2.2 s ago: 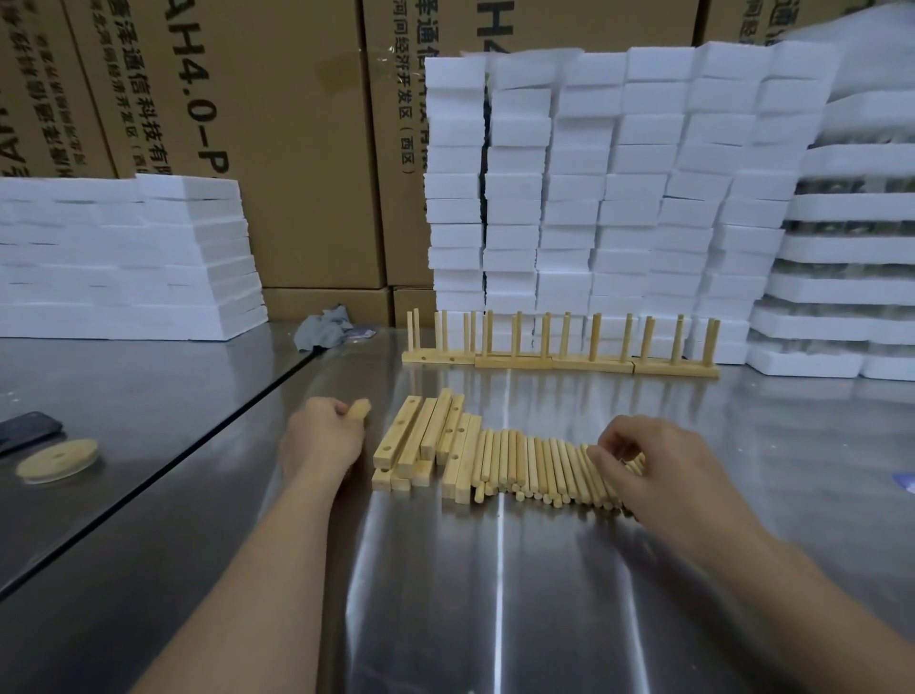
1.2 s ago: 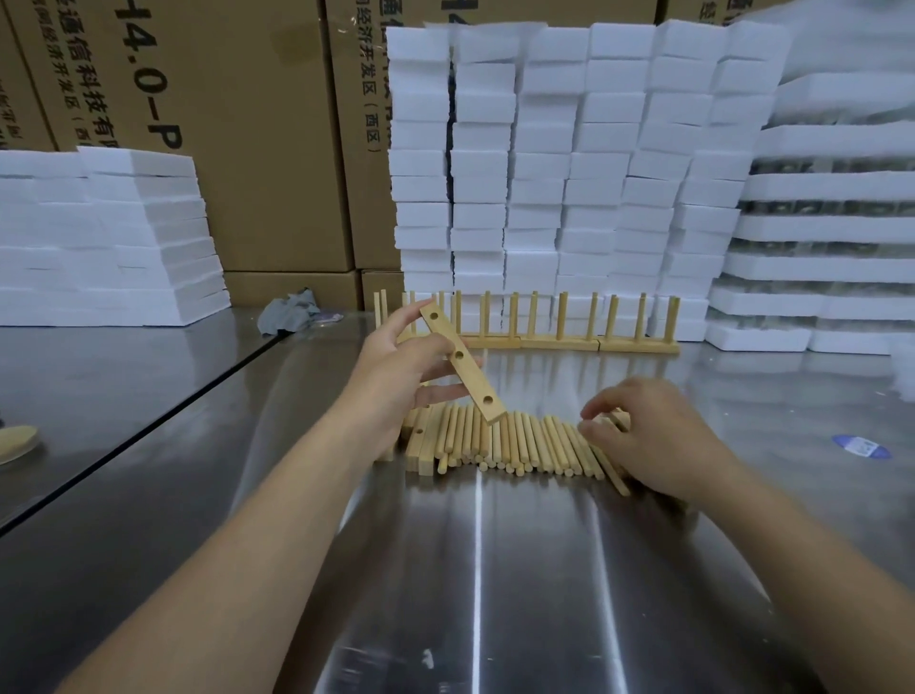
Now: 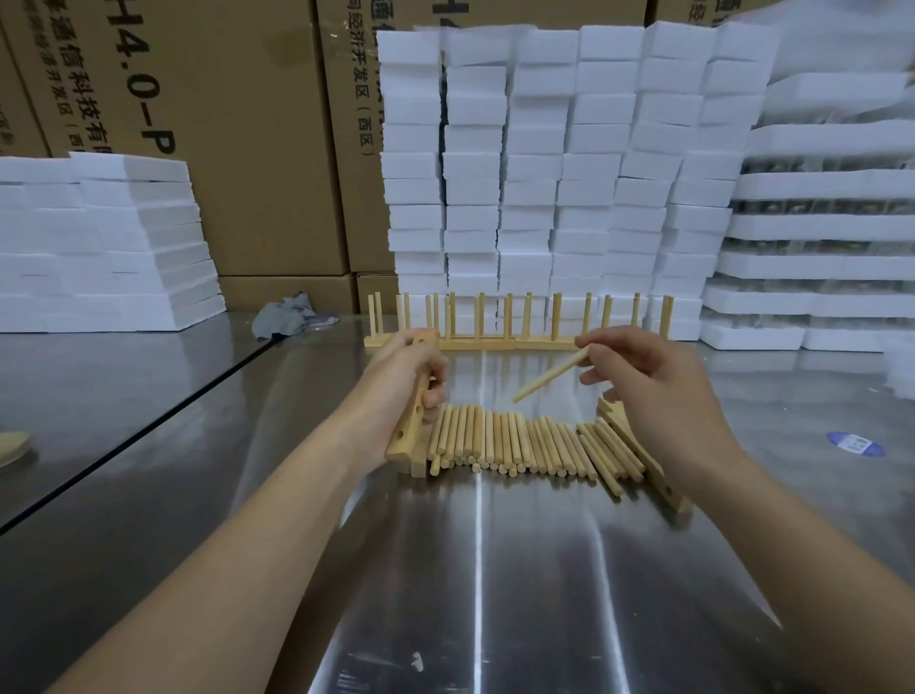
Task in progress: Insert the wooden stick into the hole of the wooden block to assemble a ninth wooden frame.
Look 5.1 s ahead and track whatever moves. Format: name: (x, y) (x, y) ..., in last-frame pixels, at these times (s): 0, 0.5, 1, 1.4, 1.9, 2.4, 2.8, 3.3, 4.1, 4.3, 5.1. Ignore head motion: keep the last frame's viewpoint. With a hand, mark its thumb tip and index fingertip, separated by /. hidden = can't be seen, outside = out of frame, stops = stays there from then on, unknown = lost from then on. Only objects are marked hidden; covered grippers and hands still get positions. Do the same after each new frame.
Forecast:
wooden block with holes: (413, 398) (433, 403) (435, 404) (467, 417) (477, 422) (491, 414) (472, 448) (456, 428) (450, 430) (449, 424) (443, 423)
round wooden stick: (552, 373) (537, 364) (546, 391) (559, 375) (560, 382) (558, 391) (547, 392) (536, 383) (525, 371) (531, 377) (521, 379)
left hand: (447, 365)/(449, 336) (501, 376)/(485, 343) (505, 381)/(486, 341) (491, 370)/(515, 332) (517, 392)/(536, 331) (540, 403)/(551, 318) (514, 360)/(537, 385) (500, 345)/(505, 367) (483, 343)/(493, 369) (489, 340)/(495, 362) (484, 342)/(494, 360)
right hand: (599, 342)/(580, 337) (585, 355)/(573, 338) (536, 387)/(535, 373) (542, 373)/(538, 369) (535, 382)/(540, 385) (553, 372)/(542, 409) (527, 383)/(535, 422) (552, 353)/(536, 389) (550, 363)/(559, 410) (558, 364)/(579, 416) (544, 367)/(551, 405)

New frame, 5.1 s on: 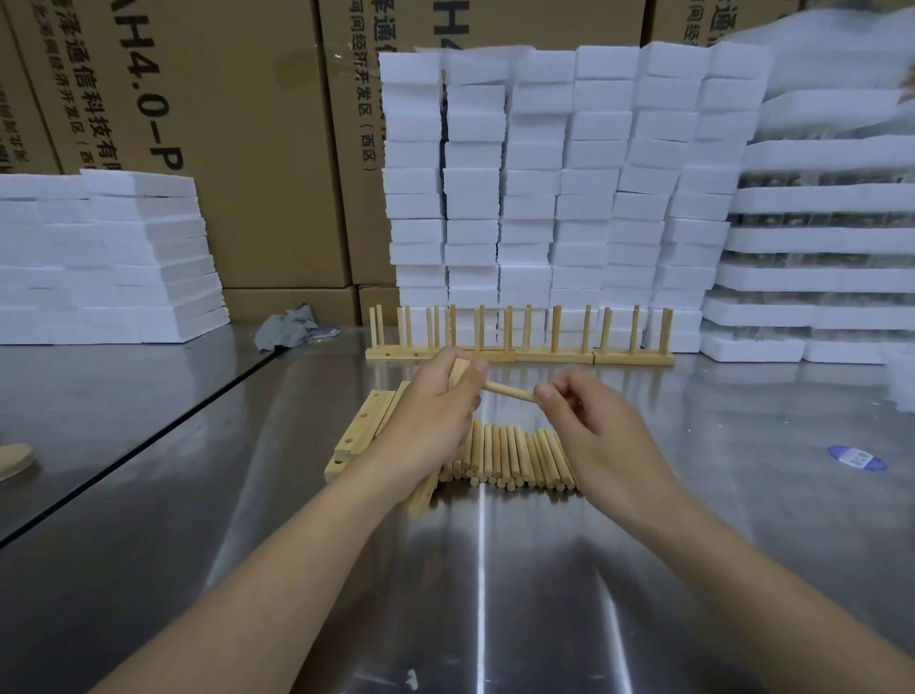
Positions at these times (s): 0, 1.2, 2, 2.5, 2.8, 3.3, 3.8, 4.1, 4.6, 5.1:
wooden block with holes: (440, 436) (402, 397) (411, 402) (420, 407) (435, 412) (438, 418) (442, 420) (443, 422) (441, 438) (441, 438)
round wooden stick: (518, 393) (375, 327) (395, 329) (406, 331) (427, 326) (430, 330) (432, 332) (437, 334) (484, 355) (487, 361)
round wooden stick: hidden hidden (547, 464) (518, 384) (509, 380) (509, 385) (506, 392) (493, 392) (487, 408) (486, 420)
left hand: (481, 356)/(491, 373) (384, 369)/(399, 372) (394, 367)/(413, 375) (407, 366)/(426, 377) (427, 360)/(445, 376) (426, 361)/(447, 376) (430, 364)/(452, 381) (431, 363)/(450, 382) (440, 346)/(457, 376) (440, 343)/(457, 379)
right hand: (541, 381)/(547, 419) (546, 478)/(539, 458) (518, 475)/(508, 444) (565, 370)/(554, 359) (562, 374)/(557, 358) (556, 383)/(552, 362) (544, 395)/(547, 370) (541, 382)/(538, 374) (523, 397)/(516, 385) (517, 399)/(520, 421)

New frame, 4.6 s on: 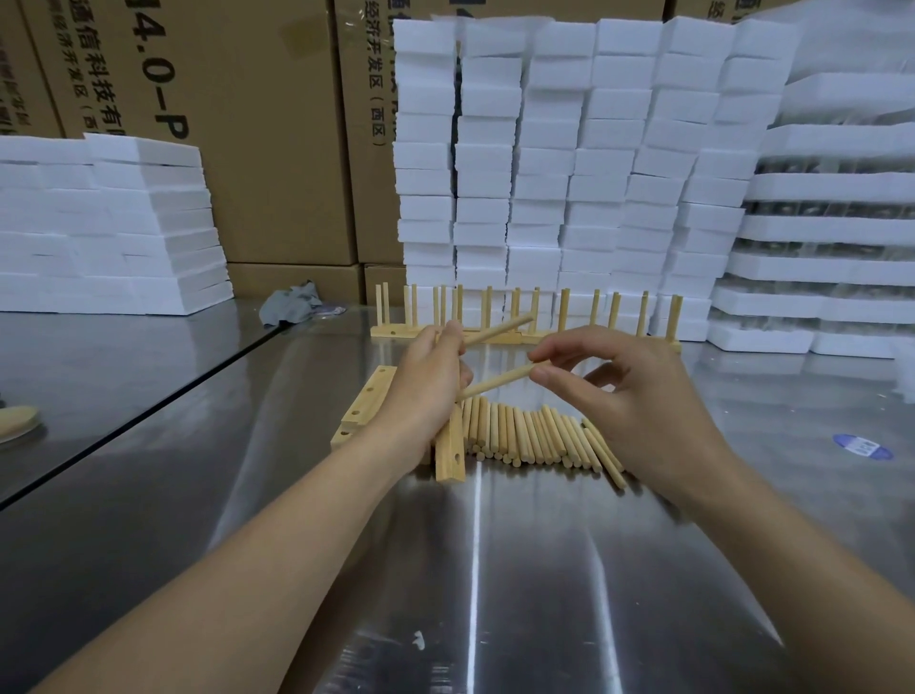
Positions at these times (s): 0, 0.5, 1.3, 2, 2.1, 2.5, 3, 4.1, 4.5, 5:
wooden block with holes: (449, 412) (449, 412) (449, 410) (462, 419) (462, 418) (478, 434) (475, 431) (425, 393) (427, 393) (441, 401)
round wooden stick: (495, 331) (497, 337) (512, 340) (539, 364) (531, 364) (541, 377) (507, 362) (447, 311) (453, 312) (448, 320)
round wooden stick: (499, 381) (498, 393) (501, 397) (503, 422) hidden hidden hidden (470, 359) (475, 361) (472, 348)
round wooden stick: hidden hidden hidden hidden hidden hidden hidden hidden (613, 446) (569, 356)
left hand: (451, 320)/(467, 351) (451, 317)/(467, 354) (465, 312)/(471, 351) (499, 313)/(490, 357) (489, 319)/(490, 358) (500, 324)/(506, 356) (454, 332)/(478, 352) (390, 299)/(415, 323) (394, 301)/(411, 311) (410, 322)/(441, 340)
right hand: (535, 370)/(529, 358) (530, 372)/(532, 394) (521, 376)/(552, 435) (487, 404)/(513, 451) (487, 412)/(507, 442) (522, 448)/(513, 446) (498, 437)/(487, 413) (604, 489)/(586, 428) (591, 460)/(577, 443) (614, 331)/(586, 327)

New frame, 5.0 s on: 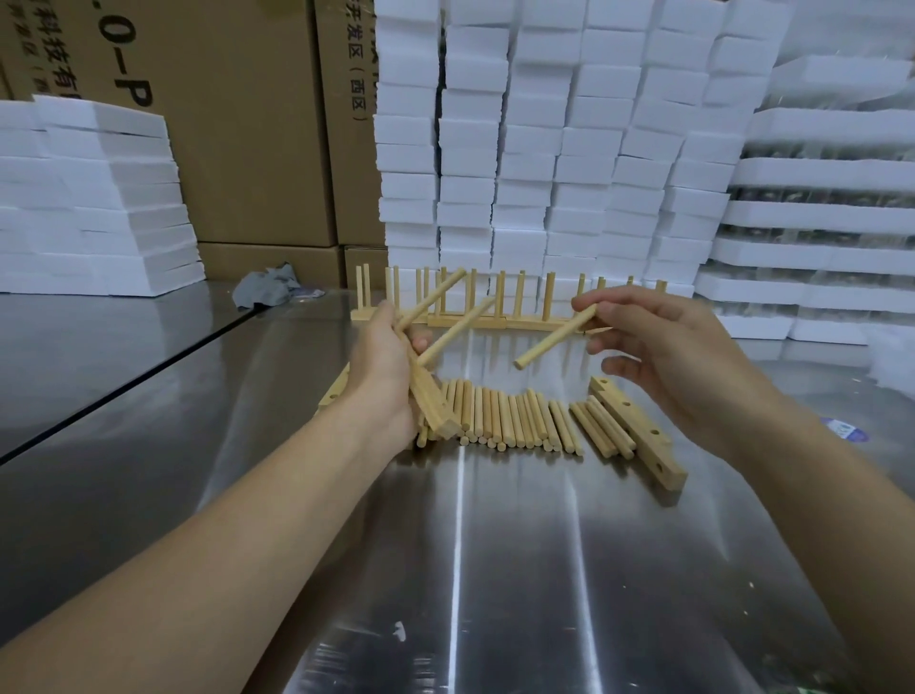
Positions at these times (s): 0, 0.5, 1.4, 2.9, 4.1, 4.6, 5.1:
wooden block with holes: (423, 384) (411, 370) (428, 387) (429, 379) (477, 394) (434, 404) (459, 373)
round wooden stick: (430, 299) (401, 293) (427, 303) (485, 303) (544, 333) (456, 341) (519, 303)
round wooden stick: (456, 329) (419, 307) (445, 321) (488, 367) (533, 400) (474, 366) (518, 371)
round wooden stick: (556, 336) (485, 364) (484, 373) (476, 439) hidden hidden hidden
left hand: (390, 302)/(424, 321) (393, 319)/(418, 325) (407, 322)/(432, 335) (451, 291)/(438, 317) (517, 308)/(499, 330) (434, 344)/(428, 355) (491, 287)/(467, 305)
right hand: (602, 310)/(574, 306) (539, 363)/(525, 346) (509, 372)/(504, 360) (460, 420)/(477, 453) (492, 469)/(512, 481) (455, 415)/(455, 406) (483, 461)/(497, 464)

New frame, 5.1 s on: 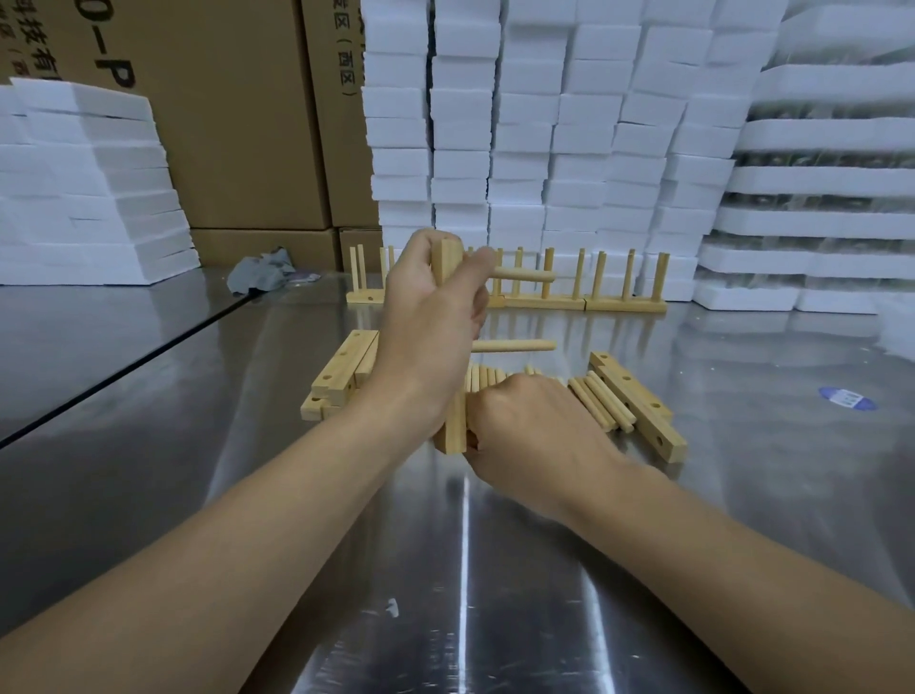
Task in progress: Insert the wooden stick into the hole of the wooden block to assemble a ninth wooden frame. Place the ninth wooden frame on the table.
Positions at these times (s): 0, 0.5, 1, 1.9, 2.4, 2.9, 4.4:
wooden block with holes: (452, 348) (418, 360) (495, 348) (490, 291) (404, 262) hidden hidden
round wooden stick: (512, 273) (458, 284) (571, 309) (449, 209) (357, 205) hidden hidden
round wooden stick: (512, 345) (469, 329) (545, 376) (512, 234) (408, 220) hidden hidden
round wooden stick: hidden (474, 396) (509, 344) (569, 252) (456, 224) hidden hidden
left hand: (483, 257)/(457, 277) (428, 281)/(422, 291) (541, 269)/(519, 282) (467, 280)/(466, 280) (372, 254)/(374, 251) unknown
right hand: (480, 439)/(492, 440) (505, 418)/(497, 412) (492, 429)/(491, 444) (565, 300)/(558, 289) (550, 313)/(544, 288) unknown

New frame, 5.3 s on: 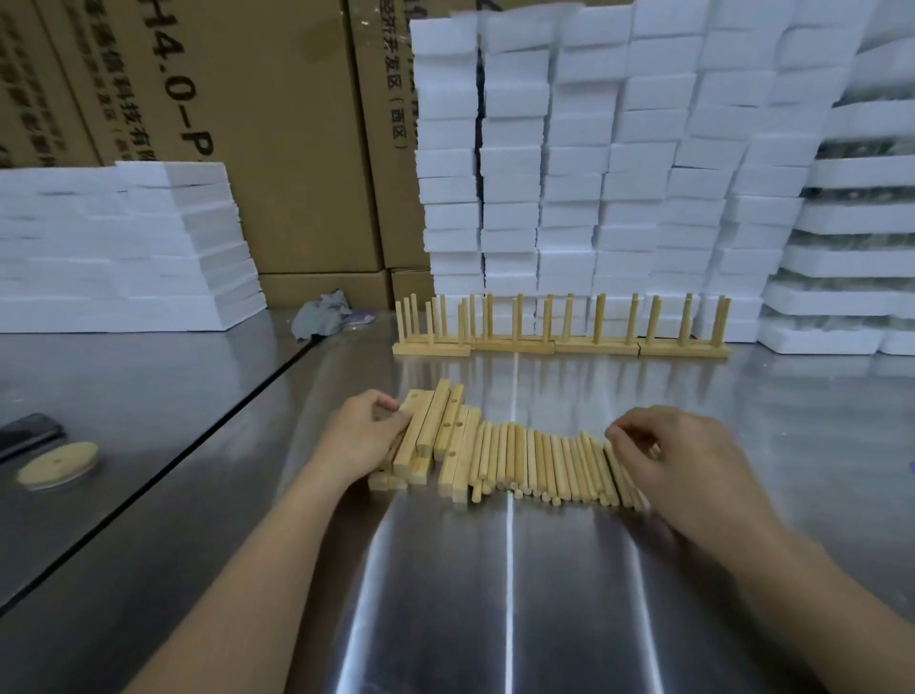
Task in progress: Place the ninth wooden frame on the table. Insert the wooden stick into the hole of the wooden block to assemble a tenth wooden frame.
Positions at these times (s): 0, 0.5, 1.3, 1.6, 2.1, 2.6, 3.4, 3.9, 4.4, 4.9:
wooden block with holes: (396, 426) (392, 349) (544, 371) (517, 383) (508, 412) (489, 409) (475, 409) (467, 404) (463, 403) (452, 400)
round wooden stick: hidden hidden hidden hidden hidden hidden (649, 488) (637, 405) (563, 394) (553, 403)
left hand: (407, 404)/(401, 405) (390, 350)/(372, 323) (504, 381)/(490, 347) (497, 368)/(510, 366) (507, 390)/(502, 381) (494, 381)/(499, 383) (473, 363)/(502, 388) (456, 359)/(492, 380) (511, 381)/(514, 386) (509, 396)/(501, 387)
right hand: (613, 428)/(606, 433) (611, 419)/(600, 424) (602, 399)/(600, 371) (584, 405)/(567, 414) (618, 439)/(620, 444) (630, 448)/(629, 461) (628, 511)/(608, 451) (650, 382)/(622, 388) (621, 387)/(588, 383) (595, 405)/(586, 393)

